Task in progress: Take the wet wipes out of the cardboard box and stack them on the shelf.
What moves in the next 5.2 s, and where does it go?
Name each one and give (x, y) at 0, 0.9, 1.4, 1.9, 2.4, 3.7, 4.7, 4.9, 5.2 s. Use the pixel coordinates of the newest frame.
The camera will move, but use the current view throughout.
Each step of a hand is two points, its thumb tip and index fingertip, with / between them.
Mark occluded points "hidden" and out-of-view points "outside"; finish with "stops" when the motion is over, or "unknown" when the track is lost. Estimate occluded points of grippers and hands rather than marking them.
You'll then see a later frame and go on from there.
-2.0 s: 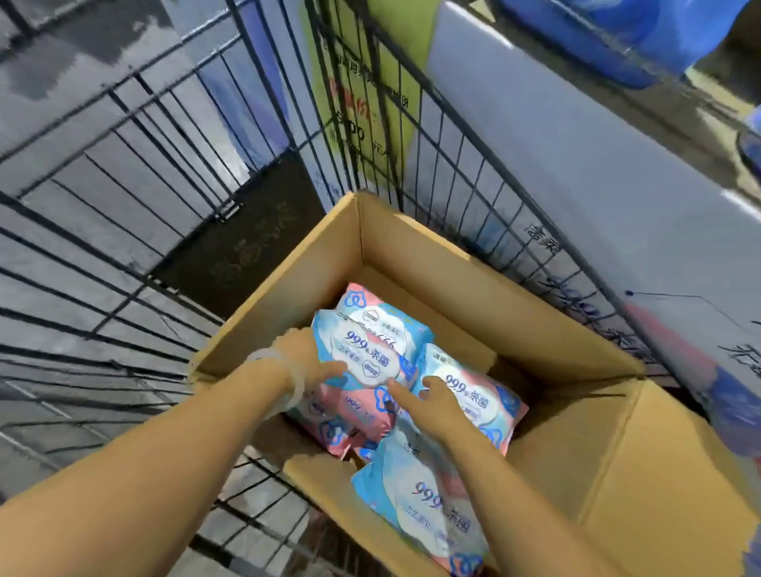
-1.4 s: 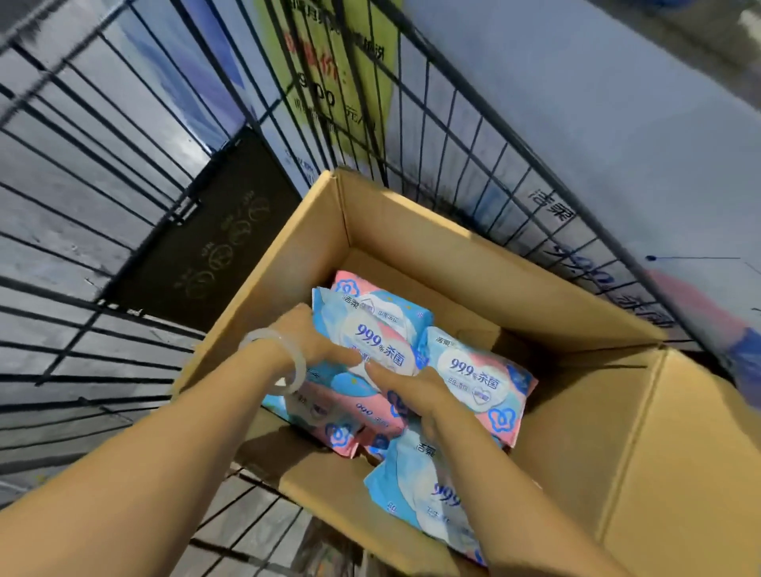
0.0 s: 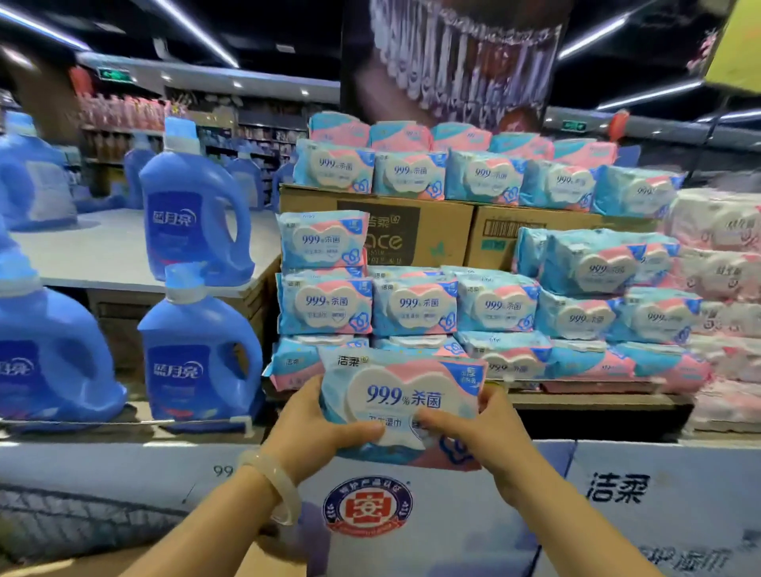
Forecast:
blue and pink wet wipes pack: (402, 404) (428, 223) (416, 242) stops
blue and pink wet wipes pack: hidden hidden hidden hidden hidden outside (131, 561) (215, 488) (375, 391)
left hand: (380, 435)/(359, 390) (426, 237)/(404, 223) (404, 257)/(381, 218) (397, 258)/(379, 213) (338, 302)/(307, 273) outside outside (194, 514)/(184, 498) (372, 411)/(345, 391)
right hand: (418, 422)/(443, 394) (430, 249)/(436, 241) (413, 256)/(418, 254) (417, 252)/(430, 212) (322, 288)/(318, 262) outside outside/(198, 523) (190, 506)/(267, 449) (375, 406)/(420, 365)

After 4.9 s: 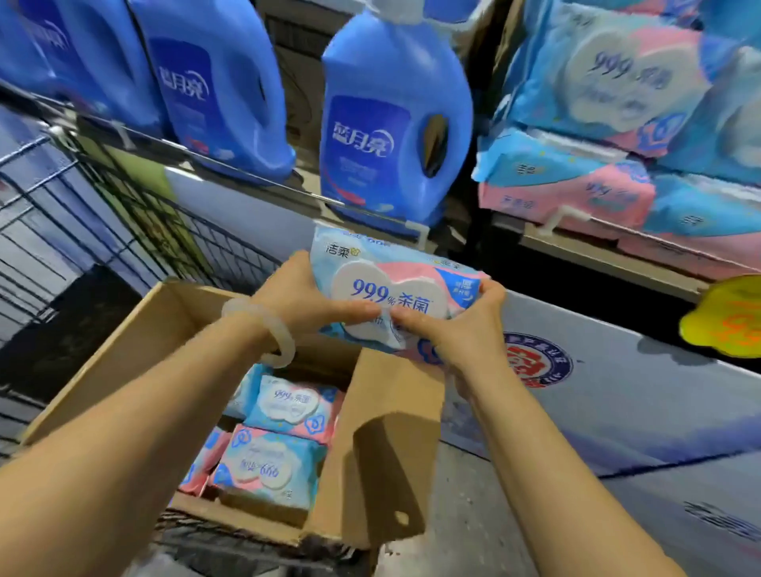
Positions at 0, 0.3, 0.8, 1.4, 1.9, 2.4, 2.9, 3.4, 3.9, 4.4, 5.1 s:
blue and pink wet wipes pack: (398, 297) (710, 253) outside outside outside outside stops
left hand: (375, 316)/(360, 293) (716, 289)/(636, 236) outside outside outside outside outside/(732, 76) (315, 351)/(260, 278) (159, 396)/(109, 361) (245, 407)/(228, 401) (291, 409)/(265, 403)
right hand: (381, 312)/(457, 273) outside outside outside outside outside outside (341, 347)/(309, 278) (249, 383)/(254, 331) (275, 410)/(307, 389) (279, 392)/(336, 400)

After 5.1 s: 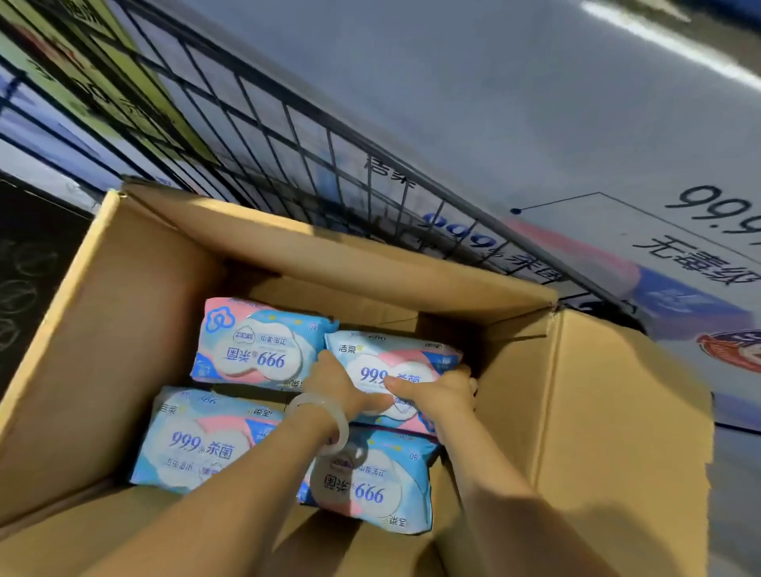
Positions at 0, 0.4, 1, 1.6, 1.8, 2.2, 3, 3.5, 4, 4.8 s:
blue and pink wet wipes pack: (390, 378) (388, 350) hidden hidden hidden hidden hidden hidden hidden hidden
left hand: (396, 400)/(345, 374) (399, 410)/(369, 358) unknown
right hand: (375, 375)/(449, 367) (385, 359)/(484, 296) unknown

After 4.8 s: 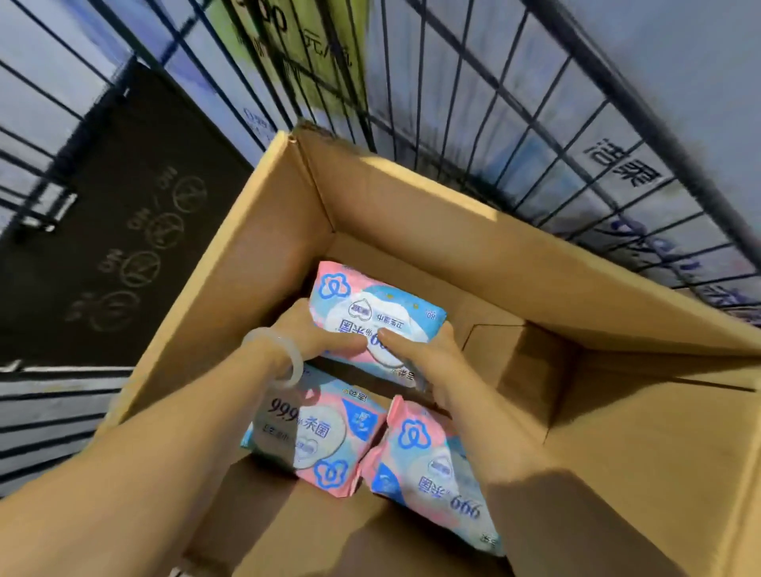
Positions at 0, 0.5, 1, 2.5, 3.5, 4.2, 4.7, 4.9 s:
blue and pink wet wipes pack: (375, 324) (527, 384) hidden hidden hidden hidden hidden hidden
left hand: (369, 349)/(355, 322) (543, 472)/(496, 369) unknown
right hand: (369, 336)/(405, 324) (559, 456)/(554, 337) unknown

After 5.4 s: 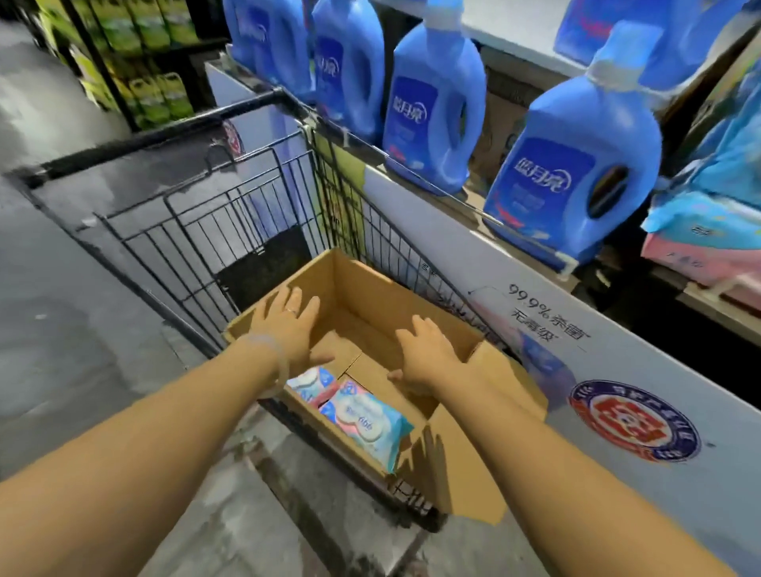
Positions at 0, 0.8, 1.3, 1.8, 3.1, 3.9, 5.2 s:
blue and pink wet wipes pack: (364, 422) (368, 425) (386, 379) (491, 289) outside outside outside
left hand: (336, 348)/(317, 290) (359, 414)/(342, 387) (386, 377)/(370, 366) (484, 291)/(466, 255) unknown
right hand: (384, 370)/(399, 327) (362, 424)/(389, 457) (379, 371)/(401, 388) (483, 287)/(514, 304) outside outside outside

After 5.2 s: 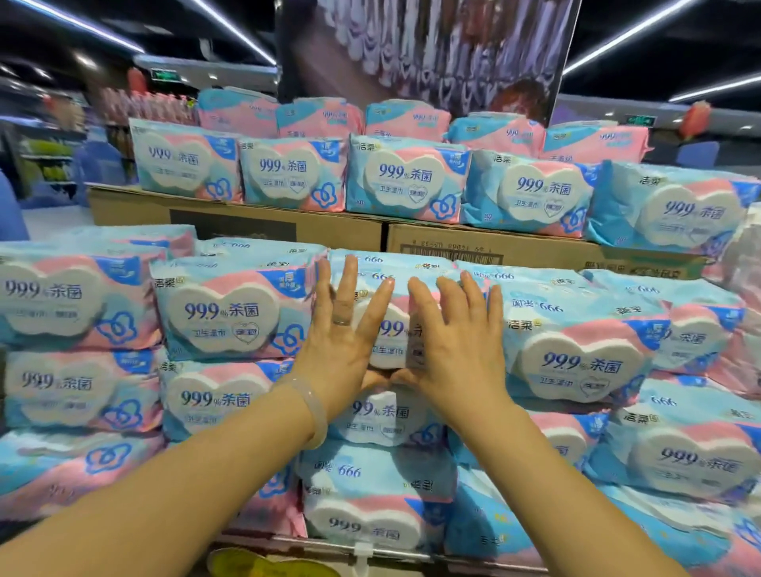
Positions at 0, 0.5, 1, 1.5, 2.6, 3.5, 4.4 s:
left hand: (405, 380)/(390, 277) (396, 379)/(380, 272) (330, 448)/(299, 346) outside outside outside outside
right hand: (396, 389)/(420, 289) (387, 374)/(411, 271) (334, 447)/(341, 358) outside outside outside outside

